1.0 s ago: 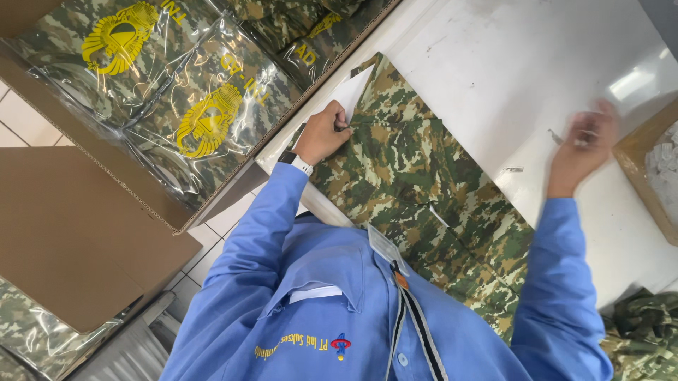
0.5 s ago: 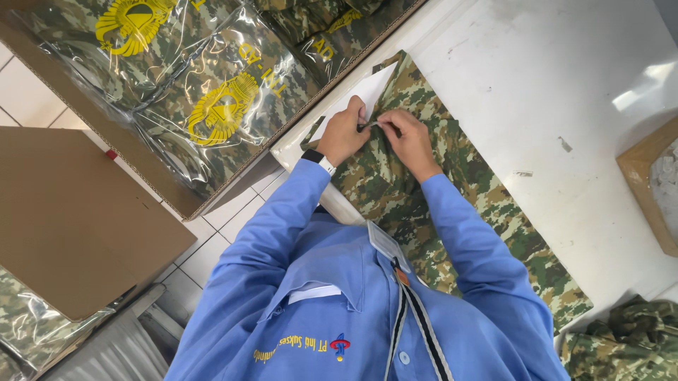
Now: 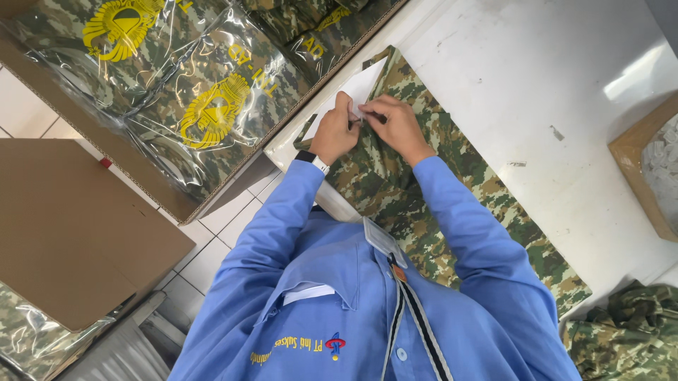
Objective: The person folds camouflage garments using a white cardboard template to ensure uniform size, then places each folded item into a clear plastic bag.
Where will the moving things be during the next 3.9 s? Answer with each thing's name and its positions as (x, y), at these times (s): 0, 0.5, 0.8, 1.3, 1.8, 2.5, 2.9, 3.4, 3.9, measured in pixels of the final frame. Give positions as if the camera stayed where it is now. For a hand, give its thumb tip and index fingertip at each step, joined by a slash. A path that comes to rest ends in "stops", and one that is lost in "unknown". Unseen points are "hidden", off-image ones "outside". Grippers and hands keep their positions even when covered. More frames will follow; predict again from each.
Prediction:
camouflage shirt: (450, 185) (457, 191) (445, 198) (446, 202) (443, 205) (436, 217) (415, 182) (420, 207) (416, 193)
white cardboard template: (358, 87) (368, 86) (366, 83) (387, 141) (387, 141) (387, 141) (389, 112) (481, 151) (474, 133)
small clear plastic clip: (358, 110) (360, 114) (372, 123) (372, 123) (372, 123) (372, 123) hidden hidden hidden
left hand: (359, 124)/(353, 111) (358, 120)/(352, 111) (348, 114)/(350, 105) (432, 221)/(435, 212) (448, 213)/(447, 208) (381, 216)/(383, 196) (386, 194)/(371, 171) (425, 148)/(421, 138) (427, 108)/(418, 99)
right hand: (365, 116)/(359, 111) (369, 135)/(363, 117) (428, 200)/(443, 180) (517, 318)/(525, 314) (548, 295)/(555, 303) (462, 207)/(483, 179) (463, 199)/(489, 185) (493, 206)/(495, 201) (502, 174)/(514, 176)

